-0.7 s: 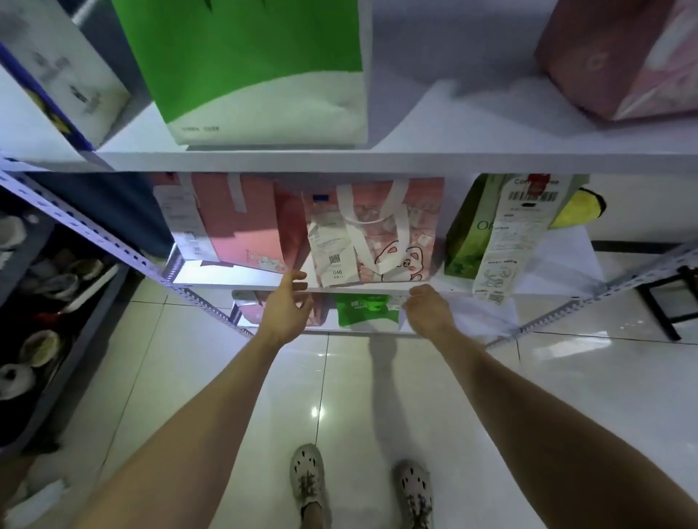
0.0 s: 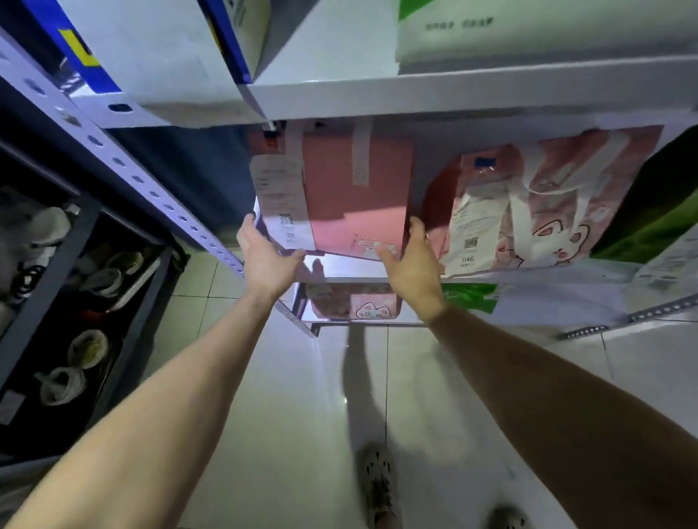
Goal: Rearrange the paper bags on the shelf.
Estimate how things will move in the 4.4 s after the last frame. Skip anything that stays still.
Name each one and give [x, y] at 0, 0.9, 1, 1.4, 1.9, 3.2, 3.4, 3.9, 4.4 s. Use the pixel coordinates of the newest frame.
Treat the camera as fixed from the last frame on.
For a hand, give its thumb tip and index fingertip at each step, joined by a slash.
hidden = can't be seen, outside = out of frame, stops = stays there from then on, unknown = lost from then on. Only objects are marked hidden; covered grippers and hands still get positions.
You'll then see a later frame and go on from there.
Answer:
plain pink bag with white handles: [336, 194] [476, 437] [611, 493] outside outside outside outside outside outside
left hand: [301, 254]/[264, 227] [358, 442]/[335, 418] [432, 466]/[410, 435] outside outside [655, 291]/[645, 241] [617, 292]/[603, 247] [587, 316]/[571, 287] [429, 284]/[398, 268]
right hand: [380, 248]/[409, 223] [528, 432]/[520, 410] [628, 473]/[619, 452] outside outside outside outside outside [534, 283]/[545, 248]

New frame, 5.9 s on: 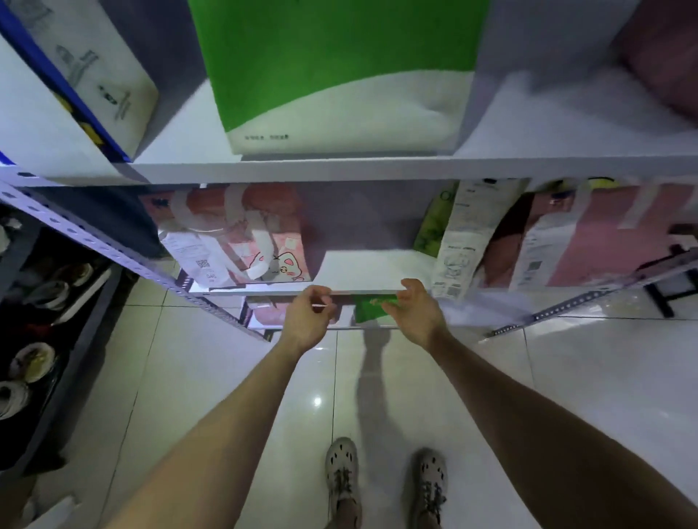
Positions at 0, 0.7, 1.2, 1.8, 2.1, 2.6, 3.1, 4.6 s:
plain pink bag with white handles: [594, 237] [594, 237] [594, 237] [594, 237] [594, 237] [594, 237] [594, 237] [507, 236]
light green bag with long receipt: [467, 227] [468, 219] [389, 230] [380, 231] stops
pink patterned cat bag with handwritten number tag: [665, 55] [665, 55] [665, 55] [665, 55] [665, 55] outside [599, 8] [580, 79]
left hand: [330, 306]/[329, 297] [404, 233]/[410, 232] [351, 263]/[351, 256] [348, 322]/[346, 310] [432, 319]/[433, 298] outside [616, 136]/[582, 54] [460, 287]/[434, 248]
right hand: [383, 304]/[401, 286] [463, 302]/[478, 288] [401, 270]/[405, 258] [440, 316]/[447, 291] [538, 312]/[537, 281] outside outside [529, 283]/[551, 251]

